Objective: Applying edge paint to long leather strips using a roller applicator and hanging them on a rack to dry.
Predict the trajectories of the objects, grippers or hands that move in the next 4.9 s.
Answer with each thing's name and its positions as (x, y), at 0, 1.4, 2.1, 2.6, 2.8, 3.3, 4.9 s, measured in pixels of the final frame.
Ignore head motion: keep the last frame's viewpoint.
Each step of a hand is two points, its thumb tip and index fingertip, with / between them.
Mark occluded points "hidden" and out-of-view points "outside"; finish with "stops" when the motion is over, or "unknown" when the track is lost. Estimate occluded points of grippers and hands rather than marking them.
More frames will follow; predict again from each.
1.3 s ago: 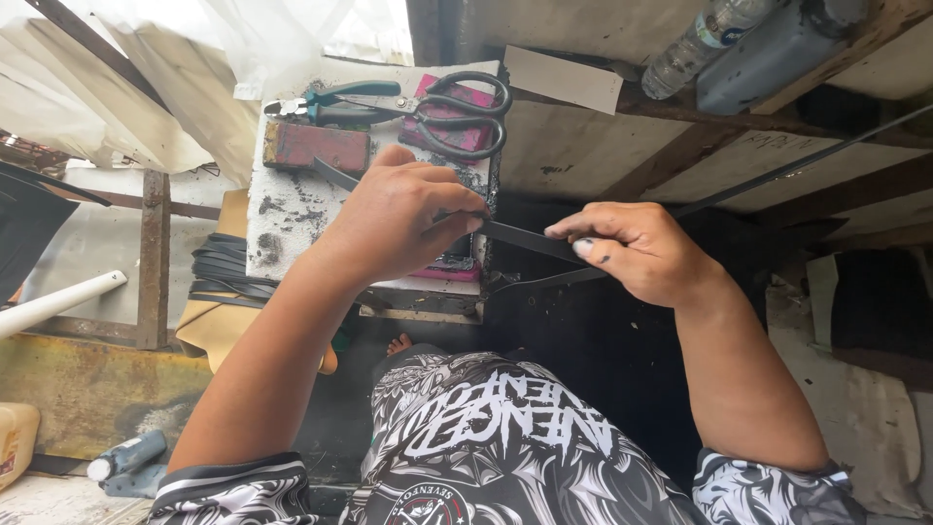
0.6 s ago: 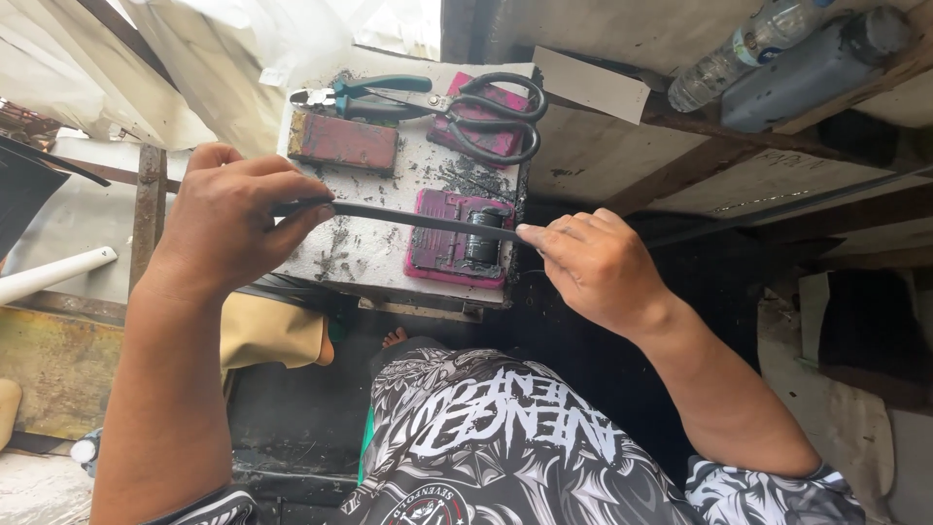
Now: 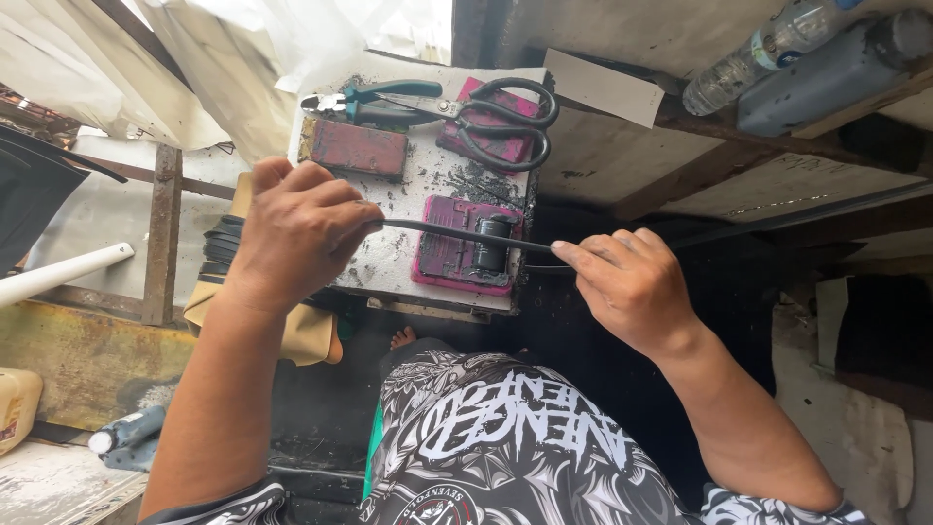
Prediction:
long black leather strip: (525, 245) (656, 284) (700, 297) (760, 315) (796, 293) (802, 245) (796, 367)
left hand: (370, 216)/(375, 218) (475, 241)/(468, 249) (514, 247)/(506, 255) (546, 254)/(547, 251) (546, 254)/(545, 249) (537, 255)/(537, 243) unknown
right hand: (581, 254)/(557, 252) (715, 304)/(695, 291) (757, 321)/(749, 303) (823, 346)/(816, 325) (827, 334)/(829, 313) (812, 301)/(813, 274) (808, 402)/(807, 371)

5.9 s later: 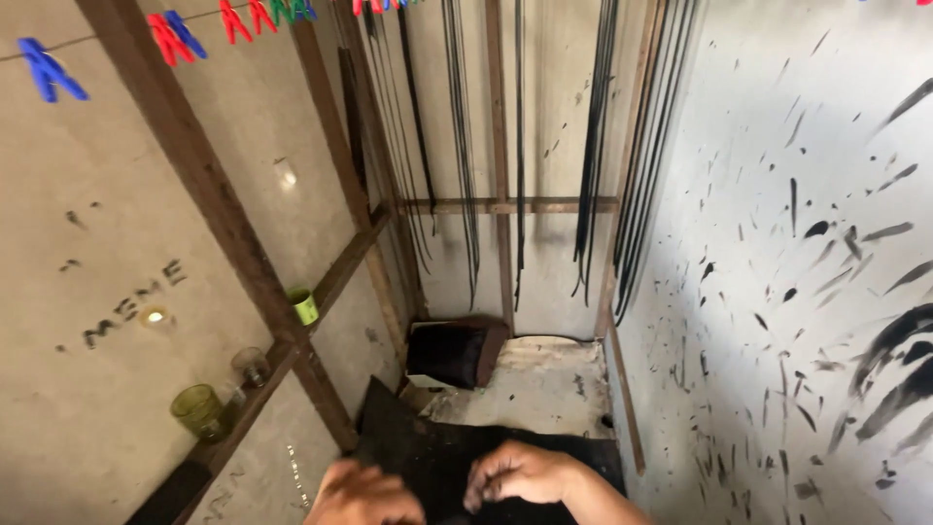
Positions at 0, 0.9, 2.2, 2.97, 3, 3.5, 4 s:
long black leather strip: (470, 493) (542, 289) (623, 106) (642, 90) (642, 90) (643, 90) (623, 82)
left hand: (425, 522)/outside (522, 249)/(518, 240) outside outside outside outside outside
right hand: (484, 498)/(473, 502) (529, 249)/(529, 249) (651, 29)/(654, 24) (654, 0)/outside outside outside (651, 18)/(632, 14)

